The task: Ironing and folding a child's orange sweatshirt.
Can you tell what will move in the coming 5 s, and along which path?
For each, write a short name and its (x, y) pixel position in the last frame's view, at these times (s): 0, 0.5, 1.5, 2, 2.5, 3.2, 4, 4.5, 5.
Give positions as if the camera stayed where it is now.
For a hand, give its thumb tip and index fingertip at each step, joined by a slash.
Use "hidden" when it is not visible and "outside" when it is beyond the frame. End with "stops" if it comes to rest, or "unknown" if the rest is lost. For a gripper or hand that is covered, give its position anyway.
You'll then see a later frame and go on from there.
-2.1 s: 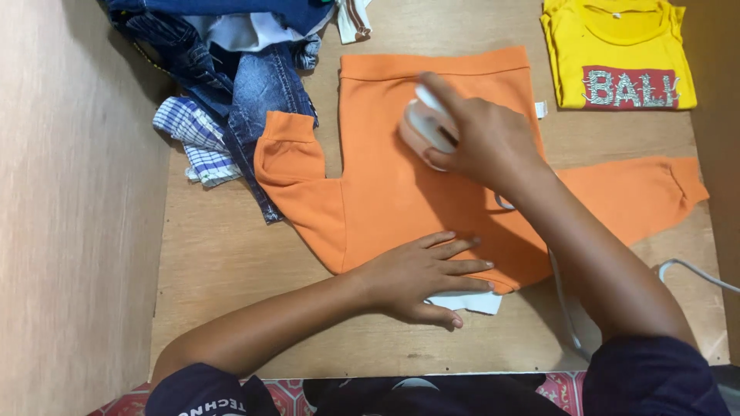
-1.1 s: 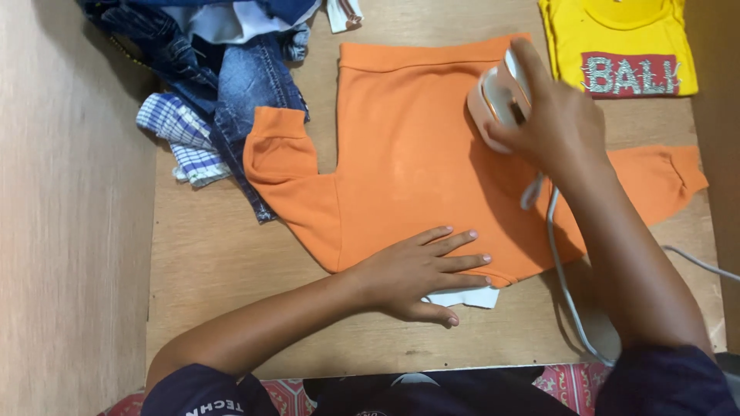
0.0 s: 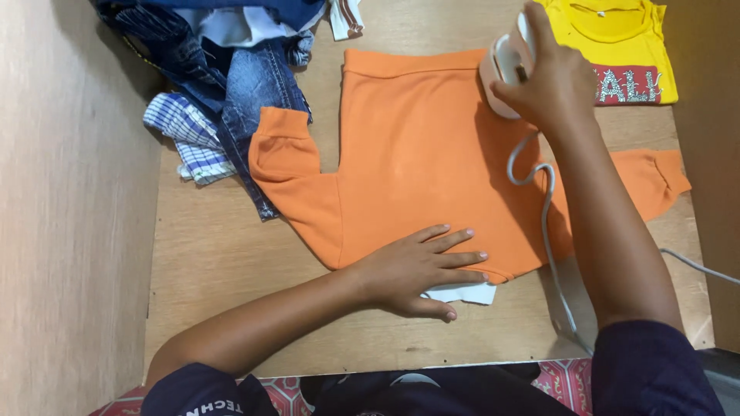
white handheld iron: (508, 69) (482, 57) (388, 51) (366, 42) (464, 35) (496, 30) (362, 42) hidden hidden
left hand: (455, 322)/(482, 278) (450, 266)/(458, 247) (334, 56)/(315, 12) (326, 54)/(313, 11) (327, 58)/(325, 27) (332, 57)/(327, 28) (321, 65)/(324, 28) (325, 66)/(334, 44) (337, 61)/(339, 41)
right hand: (499, 83)/outside (485, 87)/outside (398, 76)/outside (365, 63)/outside (477, 61)/(478, 1) (509, 50)/(522, 13) (367, 74)/(361, 2) unknown

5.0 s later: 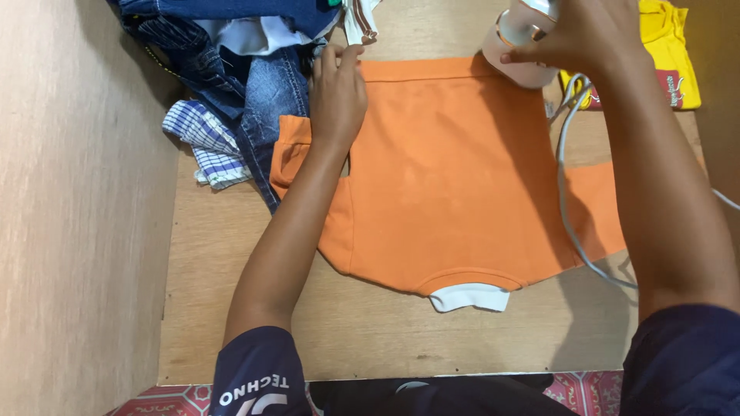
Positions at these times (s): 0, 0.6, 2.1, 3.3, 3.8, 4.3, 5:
white handheld iron: hidden (509, 85) (646, 206) (703, 167) (692, 194) (643, 182) (679, 165)
left hand: (358, 69)/(360, 50) (405, 99)/(404, 65) (528, 279)/(557, 251) (524, 319)/(558, 278) stops

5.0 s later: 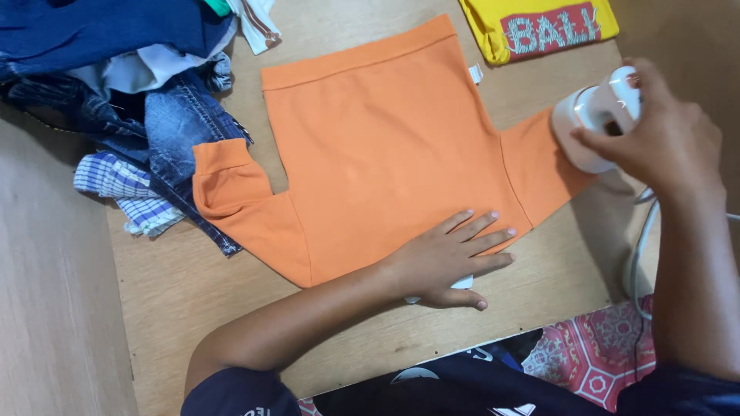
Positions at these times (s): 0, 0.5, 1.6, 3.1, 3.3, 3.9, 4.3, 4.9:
white handheld iron: (597, 120) (496, 166) (412, 111) (372, 84) (368, 88) (369, 88) (370, 92) (305, 193)
left hand: (484, 309)/(508, 256) (481, 310)/(506, 259) (480, 314)/(506, 260) (202, 193)/(214, 162) (196, 226)/(201, 214) (157, 224)/(129, 213) (278, 283)/(278, 265) (407, 338)/(425, 276)
right hand: (575, 140)/(632, 66) (488, 188)/(505, 110) (413, 138)/(399, 64) (363, 109)/(355, 31) (361, 104)/(352, 34) (361, 101)/(353, 36) (364, 107)/(352, 39) (317, 213)/(275, 156)

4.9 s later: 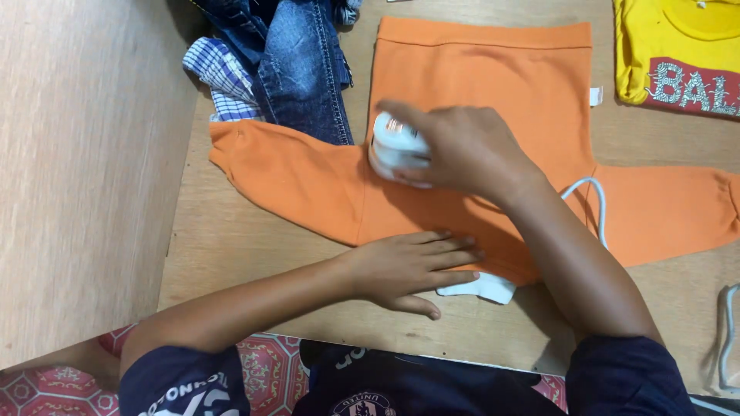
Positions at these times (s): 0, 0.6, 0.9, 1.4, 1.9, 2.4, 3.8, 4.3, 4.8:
white handheld iron: (400, 148) (391, 184) (384, 187) (377, 187) (349, 190) (310, 216) (310, 183) (233, 139) (270, 140)
left hand: (439, 320)/(477, 271) (432, 331)/(475, 278) (431, 333)/(474, 281) (430, 333)/(475, 282) (429, 332)/(472, 282) (429, 337)/(473, 283) (427, 331)/(468, 284) (430, 334)/(471, 284) (430, 335)/(472, 288)
right hand: (403, 171)/(387, 103) (396, 208)/(370, 148) (390, 213)/(362, 152) (377, 216)/(355, 153) (351, 218)/(327, 161) (323, 239)/(276, 190) (311, 211)/(289, 150) (241, 167)/(212, 103) (273, 171)/(249, 102)

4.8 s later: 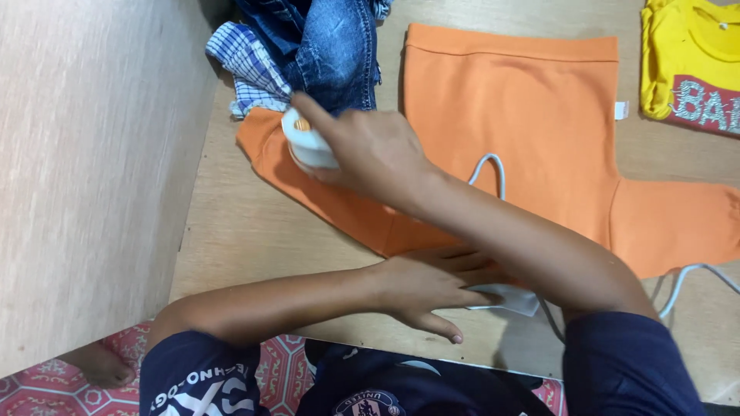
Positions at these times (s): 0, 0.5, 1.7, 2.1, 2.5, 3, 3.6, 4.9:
white handheld iron: (310, 139) (263, 175) (734, 95) (728, 117) (710, 142) outside stops
left hand: (460, 347)/(503, 301) (459, 349)/(501, 301) (465, 343)/(503, 298) (467, 339)/(505, 296) (470, 339)/(507, 296) (469, 341)/(507, 301) (467, 347)/(505, 310) (520, 303)/(531, 290)
right hand: (310, 171)/(294, 98) (280, 196)/(233, 143) (726, 76)/outside (739, 149)/outside (707, 168)/(737, 117) (722, 177)/outside (719, 235)/(731, 207) (738, 231)/outside

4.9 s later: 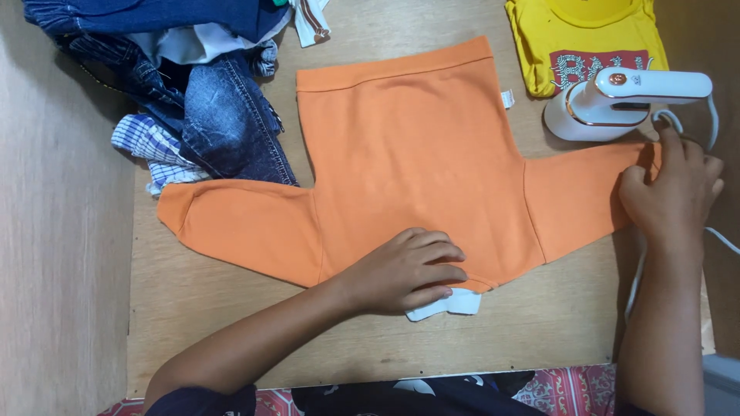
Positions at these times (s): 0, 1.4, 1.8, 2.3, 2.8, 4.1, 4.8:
orange child's sweatshirt: (416, 171) (416, 184) (405, 180) (399, 176) (389, 178) (386, 178) (393, 174)
left hand: (449, 296)/(457, 281) (460, 164)/(468, 147) (495, 78)/(494, 59) (429, 106)/(426, 63) (366, 251)/(414, 218) (427, 123)/(425, 110) (424, 84)/(410, 56)
right hand: (643, 173)/(662, 135) (544, 234)/(566, 193) (421, 281)/(418, 251) (384, 296)/(366, 274) (409, 321)/(383, 308) (448, 204)/(427, 152) (471, 190)/(481, 191)

